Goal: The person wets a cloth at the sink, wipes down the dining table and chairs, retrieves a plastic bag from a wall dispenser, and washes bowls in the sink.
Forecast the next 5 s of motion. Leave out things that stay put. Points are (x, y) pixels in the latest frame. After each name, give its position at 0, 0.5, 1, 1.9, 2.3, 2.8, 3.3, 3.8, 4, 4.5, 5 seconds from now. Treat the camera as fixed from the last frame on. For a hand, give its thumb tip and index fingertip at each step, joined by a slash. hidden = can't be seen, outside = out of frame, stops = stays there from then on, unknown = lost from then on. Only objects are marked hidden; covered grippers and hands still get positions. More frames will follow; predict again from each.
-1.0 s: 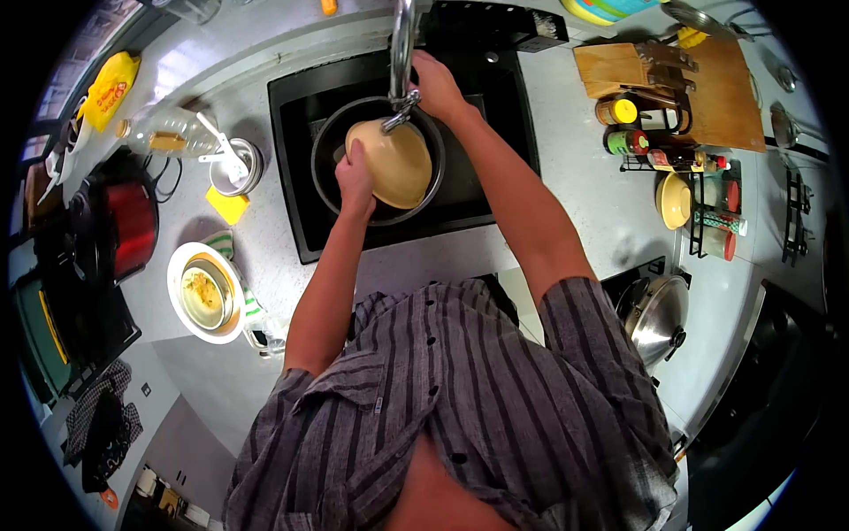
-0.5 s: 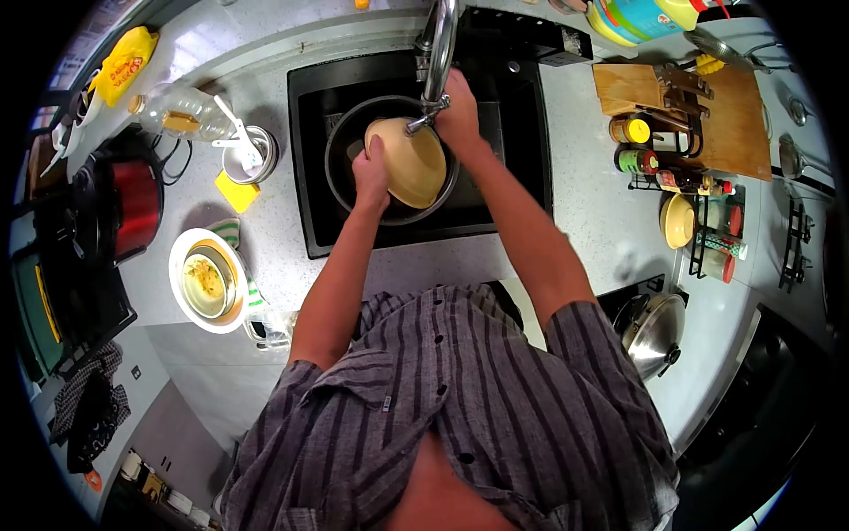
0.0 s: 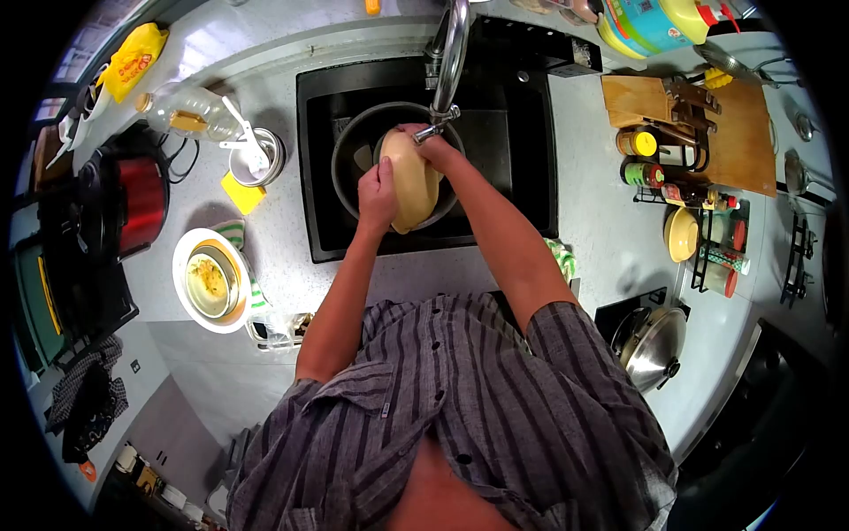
large beige bowl: (410, 182) (402, 192) (399, 167) (422, 178) (410, 152) (413, 157) (420, 162) (406, 181) (382, 165) (386, 146) (403, 148)
left hand: (384, 158)/(398, 169) (391, 157)/(395, 168) (347, 157)/(366, 155) (427, 129)/(427, 118) (422, 181)/(400, 142) (366, 156)/(373, 150) (402, 131)/(415, 141) (367, 160)/(389, 173) (330, 159)/(354, 154) (350, 152)/(368, 153) (371, 147)/(377, 144)
right hand: (402, 127)/(392, 131) (397, 139)/(396, 122) (435, 126)/(424, 133) (441, 138)/(430, 143) (452, 133)/(440, 132) (456, 153)/(447, 148) (419, 155)/(419, 134) (407, 131)/(400, 131) (413, 135)/(406, 136) (414, 122)/(415, 126) (413, 205)/(403, 187)

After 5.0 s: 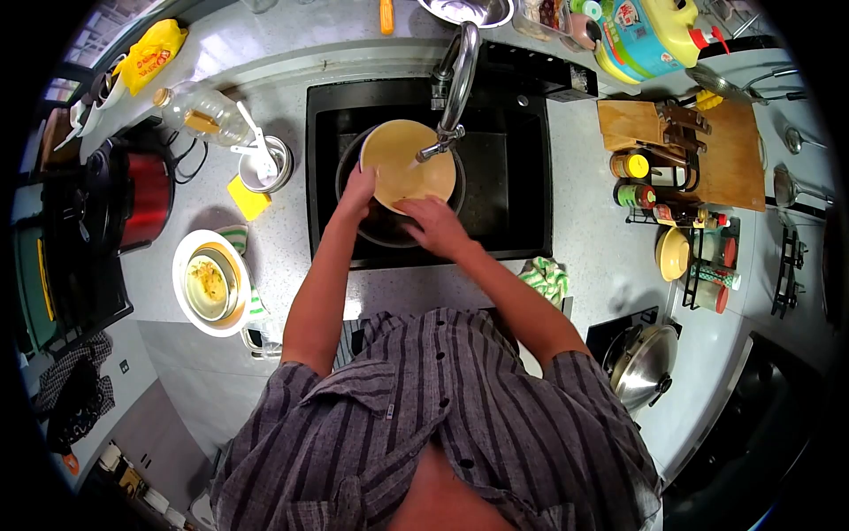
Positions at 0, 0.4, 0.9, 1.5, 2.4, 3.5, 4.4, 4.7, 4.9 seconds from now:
large beige bowl: (407, 165) (419, 182) (423, 170) (423, 167) (439, 201) (600, 203) stops
left hand: (377, 163)/(382, 160) (389, 180)/(386, 170) (387, 167)/(391, 161) (387, 162)/(388, 157) (435, 222)/(444, 239) (426, 216)/(422, 224) (389, 196)/(377, 195) (378, 188)/(362, 185) (381, 192)/(368, 192)
right hand: (415, 220)/(406, 202) (431, 190)/(427, 181) (435, 178)/(429, 177) (441, 110)/(434, 101) (500, 198)/(489, 194) (606, 230)/(609, 229) (545, 283)/(551, 259) stops

